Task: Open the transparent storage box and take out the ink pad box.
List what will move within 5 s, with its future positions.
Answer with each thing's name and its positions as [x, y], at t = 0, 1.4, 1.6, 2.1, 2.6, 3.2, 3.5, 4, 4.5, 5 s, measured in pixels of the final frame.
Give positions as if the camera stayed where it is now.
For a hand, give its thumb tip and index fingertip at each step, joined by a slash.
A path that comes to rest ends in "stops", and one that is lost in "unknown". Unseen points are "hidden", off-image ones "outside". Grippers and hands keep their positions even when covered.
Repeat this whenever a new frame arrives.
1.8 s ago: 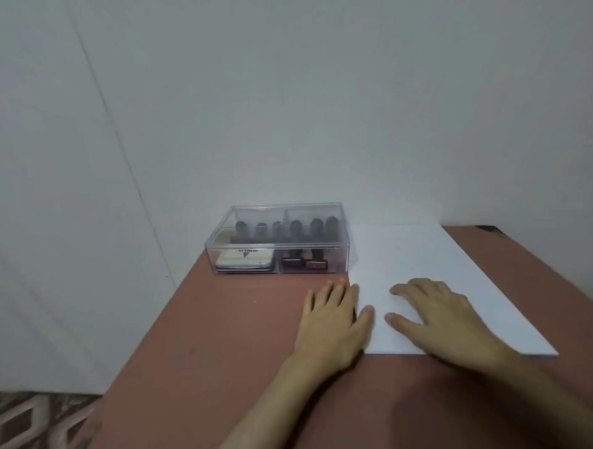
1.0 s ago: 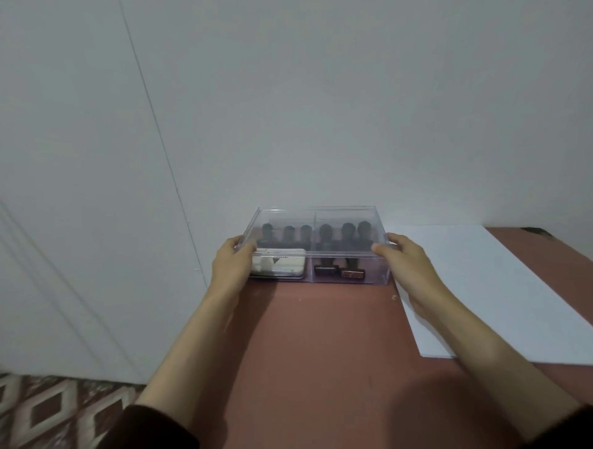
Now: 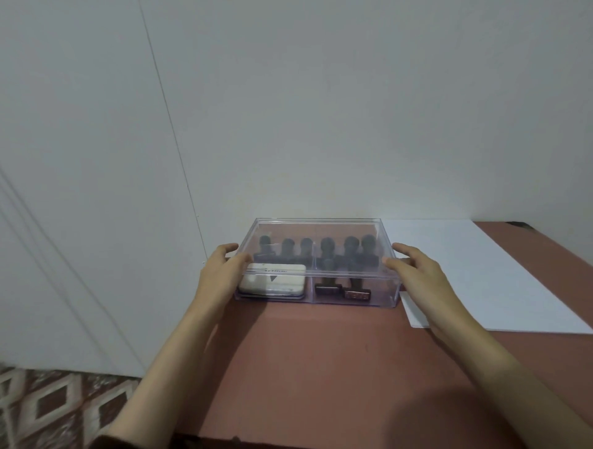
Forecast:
transparent storage box: [315, 270] [317, 266] [317, 266] [317, 266] [317, 266] [317, 266] [317, 266] [317, 266] [317, 266] [406, 208]
transparent box lid: [317, 245] [315, 245] [315, 245] [315, 245] [315, 245] [319, 245] [319, 216] [328, 205] [265, 201] [285, 221]
white paper stack: [465, 271] [466, 270] [467, 273] [484, 302] stops
left hand: [250, 254]/[244, 243] [438, 272]/[419, 265] [435, 276]/[417, 272] [460, 305]/[435, 301] [447, 268]/[435, 249] [248, 243]/[252, 253] [246, 213]/[258, 209] [244, 206]/[253, 205] [189, 229]/[197, 222] [215, 248]/[226, 240]
right hand: [384, 256]/[388, 239] [511, 268]/[500, 264] [513, 271]/[514, 260] [535, 294]/[535, 284] [499, 260]/[498, 243] [382, 248]/[387, 264] [388, 223]/[382, 215] [412, 202]/[408, 188] [397, 255]/[391, 258] [489, 212]/[481, 221]

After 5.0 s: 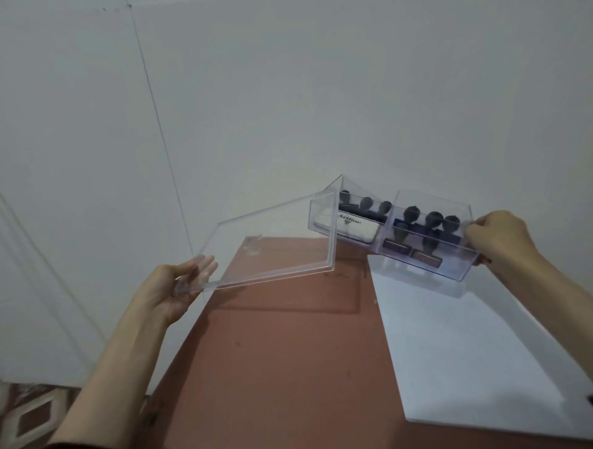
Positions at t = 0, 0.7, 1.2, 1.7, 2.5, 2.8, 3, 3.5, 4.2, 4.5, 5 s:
transparent storage box: [392, 230] [361, 240] [311, 270] [306, 280] [301, 272] stops
transparent box lid: [269, 243] [299, 293] [305, 298] [300, 293] stops
Artline ink pad tin: [347, 225] [347, 225] [347, 225] [347, 225] [347, 225] [347, 225] [347, 225] [347, 225] [265, 285] [265, 284] [264, 277]
left hand: [200, 267]/[211, 259] [228, 284]/[236, 276] [230, 294]/[226, 309] [231, 254]/[241, 268] [234, 266]/[241, 268] [230, 267]/[238, 271] [229, 268]/[238, 272] [233, 261]/[239, 268] [232, 263]/[241, 253] [233, 265]/[241, 252] [229, 256]/[240, 248]
right hand: [475, 234]/[467, 243] [447, 240]/[436, 250] [397, 273]/[391, 277] [388, 278]/[380, 273] [365, 257]/[363, 253] [369, 260]/[363, 263] [370, 261]/[369, 271] [370, 260]/[367, 267] [256, 285]/[282, 271] [256, 280]/[276, 273] [254, 266]/[257, 251]

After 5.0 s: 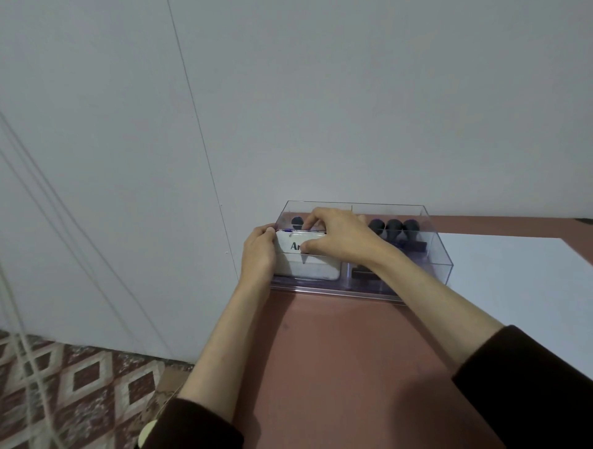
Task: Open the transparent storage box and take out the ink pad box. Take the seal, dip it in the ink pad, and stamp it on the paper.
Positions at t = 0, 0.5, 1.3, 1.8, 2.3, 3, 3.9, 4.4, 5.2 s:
Artline ink pad tin: [307, 255] [367, 303] [373, 362] [373, 354] [369, 342] [365, 355] stops
black stamp with blue cap: [366, 272] [366, 272] [366, 272] [366, 272] [366, 272] [366, 272] [370, 263] [368, 262] [383, 353]
left hand: [270, 232]/[281, 224] [296, 240]/[305, 238] [358, 400]/[355, 311] [349, 397]/[350, 294] [344, 398]/[331, 270] [274, 225]/[264, 218] [266, 238]/[283, 239] [266, 238]/[283, 238] [318, 283]/[325, 283]
right hand: [299, 242]/[301, 226] [361, 279]/[350, 268] [375, 404]/[353, 331] [399, 293]/[389, 300] [405, 288]/[403, 275] [441, 237]/[442, 231] [365, 243]/[377, 241] [359, 248]/[381, 245] [360, 340]/[361, 311]

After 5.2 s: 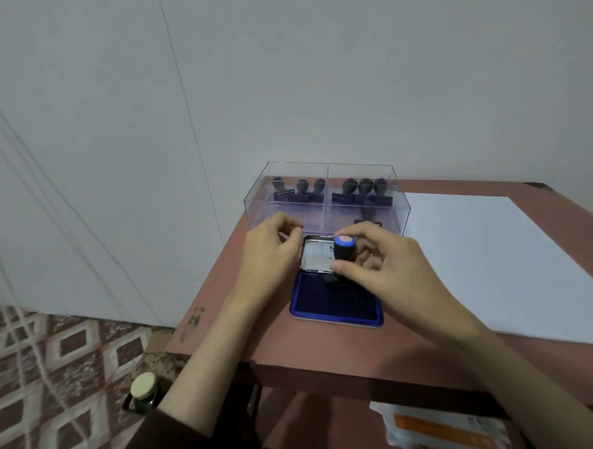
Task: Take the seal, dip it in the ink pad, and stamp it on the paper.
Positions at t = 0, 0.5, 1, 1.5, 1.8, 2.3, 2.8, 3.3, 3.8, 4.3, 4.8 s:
black stamp with blue cap: [344, 262] [338, 273] [338, 272] [418, 225] [468, 165] [426, 174] [422, 180] [422, 181] [427, 178] [424, 186] [339, 265]
left hand: [296, 226]/[302, 227] [300, 232]/[306, 234] [302, 232]/[307, 234] [363, 207]/[373, 213] [444, 239]/[456, 234] [443, 257]/[434, 256] [441, 255]/[434, 256] [443, 255]/[437, 257] [440, 257]/[443, 250] [337, 212]/[337, 220] [316, 222]/[319, 228]
right hand: [329, 264]/[330, 240] [328, 272]/[323, 250] [328, 270]/[323, 259] [412, 218]/[408, 217] [463, 156]/[465, 153] [414, 171]/[418, 169] [412, 179]/[416, 178] [410, 180]/[418, 179] [417, 175]/[420, 173] [403, 183]/[408, 175] [326, 268]/[331, 262]

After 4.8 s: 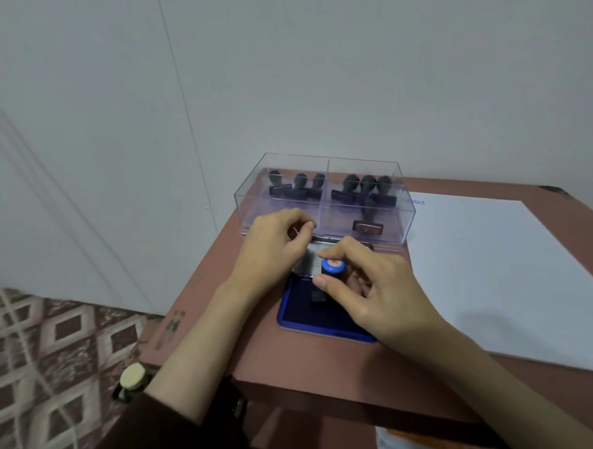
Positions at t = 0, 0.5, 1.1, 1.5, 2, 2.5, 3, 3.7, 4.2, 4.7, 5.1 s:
black stamp with blue cap: [329, 280] [327, 284] [330, 282] [430, 213] [437, 181] [426, 192] [426, 193] [426, 192] [401, 142] [344, 198] [339, 210]
left hand: [310, 222]/[314, 229] [311, 222]/[316, 228] [312, 222]/[317, 229] [366, 221]/[374, 226] [444, 282]/[450, 262] [445, 284]/[448, 266] [443, 283]/[448, 264] [444, 282]/[450, 262] [413, 225]/[409, 227] [317, 187]/[321, 185] [317, 196]/[318, 196]
right hand: [316, 278]/[322, 271] [315, 281]/[320, 273] [315, 277]/[327, 273] [430, 193]/[435, 192] [430, 172]/[433, 168] [417, 186]/[425, 185] [417, 187]/[427, 184] [417, 188]/[426, 185] [388, 133]/[394, 125] [332, 187]/[346, 180] [325, 201]/[347, 203]

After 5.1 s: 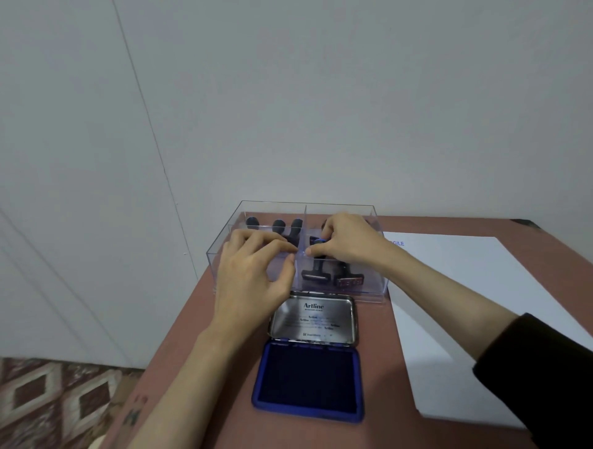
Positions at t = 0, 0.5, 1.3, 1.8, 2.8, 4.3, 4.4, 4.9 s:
black stamp with blue cap and reddish face: [347, 273] [346, 268] [354, 226] [315, 323] [304, 353] [416, 238] [410, 239] [403, 247]
left hand: [292, 252]/[294, 250] [292, 252]/[295, 254] [291, 253]/[295, 251] [291, 293]/[285, 295] [281, 298]/[284, 291] [438, 347]/[445, 304] [438, 350]/[443, 310] [438, 349]/[442, 310]
right hand: [303, 251]/[325, 252] [332, 246]/[353, 246] [344, 209]/[356, 205] [296, 315]/[312, 310] [286, 348]/[310, 349] [407, 225]/[414, 223] [401, 228]/[410, 227] [395, 236]/[409, 237]

